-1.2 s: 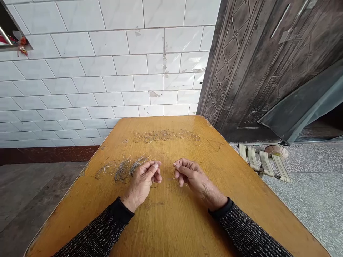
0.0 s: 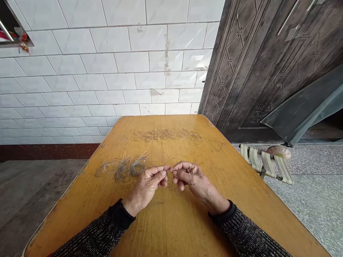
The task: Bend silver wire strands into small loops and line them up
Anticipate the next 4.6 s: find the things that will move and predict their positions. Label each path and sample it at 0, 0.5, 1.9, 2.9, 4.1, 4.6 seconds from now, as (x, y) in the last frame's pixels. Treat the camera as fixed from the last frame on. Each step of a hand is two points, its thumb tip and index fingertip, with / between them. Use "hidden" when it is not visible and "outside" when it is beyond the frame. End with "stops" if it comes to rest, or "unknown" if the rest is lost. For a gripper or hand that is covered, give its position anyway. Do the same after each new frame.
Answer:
thin silver wire strand: (173, 166) (176, 170) (169, 177) (170, 178) (169, 184) (167, 180)
left hand: (166, 172)/(171, 169) (170, 176)/(176, 176) (167, 178)/(167, 182) (168, 184)/(165, 189) (169, 194)/(167, 200) (165, 189)/(164, 194)
right hand: (173, 171)/(173, 174) (171, 174)/(171, 177) (168, 177)/(171, 180) (173, 169)/(173, 168) (172, 167)/(169, 168) (170, 173)/(173, 177)

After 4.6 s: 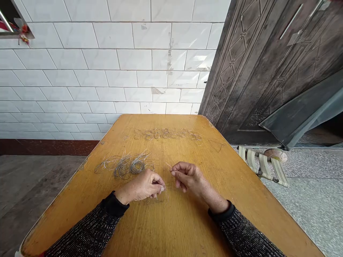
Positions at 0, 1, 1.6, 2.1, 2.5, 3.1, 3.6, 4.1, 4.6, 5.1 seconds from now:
thin silver wire strand: (167, 178) (167, 164) (167, 165) (166, 168) (162, 165) (165, 167) (167, 170) (169, 174) stops
left hand: (165, 188)/(164, 192) (165, 167)/(163, 163) (164, 164)/(163, 165) (160, 163)/(160, 163) (165, 166)/(164, 169) (169, 174)/(167, 176) (169, 177)/(167, 180) (171, 177)/(170, 181) (167, 178)/(170, 168) (165, 168)/(166, 174)
right hand: (170, 172)/(173, 175) (180, 160)/(179, 165) (180, 161)/(176, 162) (181, 160)/(177, 161) (178, 162)/(173, 161) (176, 171)/(168, 168) (178, 176)/(167, 177) (178, 178)/(171, 182) (182, 168)/(173, 165) (178, 169)/(171, 167)

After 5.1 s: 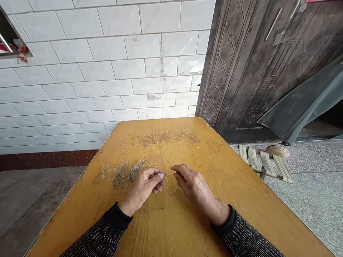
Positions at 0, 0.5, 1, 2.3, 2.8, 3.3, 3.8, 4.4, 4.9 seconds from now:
thin silver wire strand: (168, 178) (167, 184) (166, 179) (165, 170) (167, 176) (167, 177) (166, 183) stops
left hand: (164, 174)/(165, 179) (168, 180)/(165, 192) (163, 178)/(162, 185) (163, 171)/(164, 178) (167, 174)/(166, 182) (167, 174)/(168, 181) (165, 175)/(164, 183) (163, 174)/(164, 179) (164, 177)/(167, 179)
right hand: (176, 174)/(170, 172) (175, 183)/(171, 187) (172, 176)/(169, 172) (165, 176)/(164, 175) (166, 177)/(169, 179) (166, 178)/(170, 184) (166, 185)/(172, 191) (166, 185)/(170, 190) (170, 191)/(167, 188)

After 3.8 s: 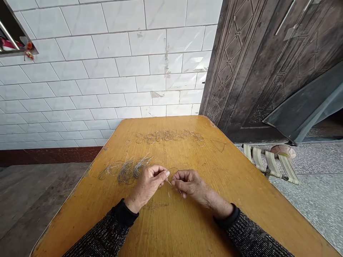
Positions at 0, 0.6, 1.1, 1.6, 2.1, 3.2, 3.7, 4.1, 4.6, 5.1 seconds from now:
left hand: (170, 172)/(169, 180) (167, 171)/(168, 176) (169, 174)/(172, 176) (166, 179)/(170, 182) (164, 183)/(173, 187) (174, 178)/(173, 177) (173, 177)/(173, 182) (173, 177)/(172, 183) (172, 178)/(172, 183) (175, 178)/(177, 180)
right hand: (171, 182)/(176, 188) (171, 182)/(175, 187) (175, 188)/(171, 185) (175, 192)/(174, 191) (177, 194)/(175, 192) (178, 168)/(175, 171) (175, 169)/(177, 180) (176, 170)/(180, 181) (178, 168)/(178, 178) (178, 166)/(178, 175)

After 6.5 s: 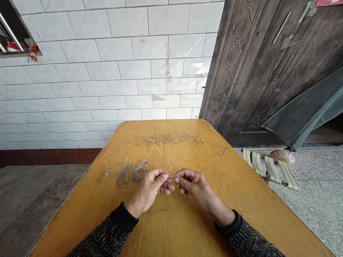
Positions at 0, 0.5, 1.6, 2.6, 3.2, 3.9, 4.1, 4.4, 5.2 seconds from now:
thin silver wire strand: (171, 177) (173, 178) (175, 181) (174, 182) (173, 184) (173, 185) (173, 185) stops
left hand: (170, 174)/(170, 178) (172, 177)/(173, 184) (171, 176)/(172, 183) (168, 174)/(168, 180) (169, 174)/(169, 180) (165, 176)/(170, 179) (167, 176)/(171, 175) (168, 175)/(170, 171) (173, 185)/(170, 181)
right hand: (173, 178)/(175, 183) (172, 180)/(173, 182) (173, 180)/(178, 185) (172, 183)/(178, 187) (171, 184)/(176, 188) (172, 188)/(177, 191) (171, 186)/(176, 190) (174, 177)/(175, 188) (176, 175)/(178, 180)

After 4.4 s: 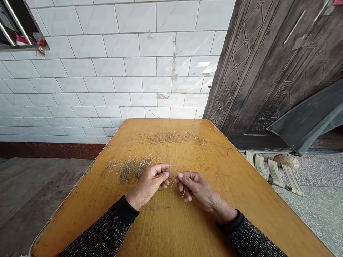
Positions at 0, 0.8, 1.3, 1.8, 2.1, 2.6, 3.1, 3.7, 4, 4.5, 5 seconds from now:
thin silver wire strand: (176, 180) (178, 181) (177, 182) (176, 185) (176, 186) (176, 186) (176, 186) (175, 187) (177, 186) (177, 187) (175, 175)
left hand: (171, 173)/(173, 169) (177, 183)/(173, 179) (176, 183)/(175, 181) (175, 185)/(174, 182) (177, 187)/(174, 185) (176, 187)/(174, 184) (176, 186)/(174, 184) (177, 190)/(174, 180) (178, 188)/(176, 180) (179, 187)/(177, 182) (174, 175)/(169, 173)
right hand: (178, 175)/(178, 186) (180, 173)/(181, 178) (177, 179)/(181, 179) (177, 184)/(180, 185) (176, 185)/(180, 186) (176, 183)/(178, 183) (174, 182)/(177, 181) (180, 177)/(175, 179) (181, 175)/(176, 178) (181, 175)/(177, 179) (182, 168)/(181, 174)

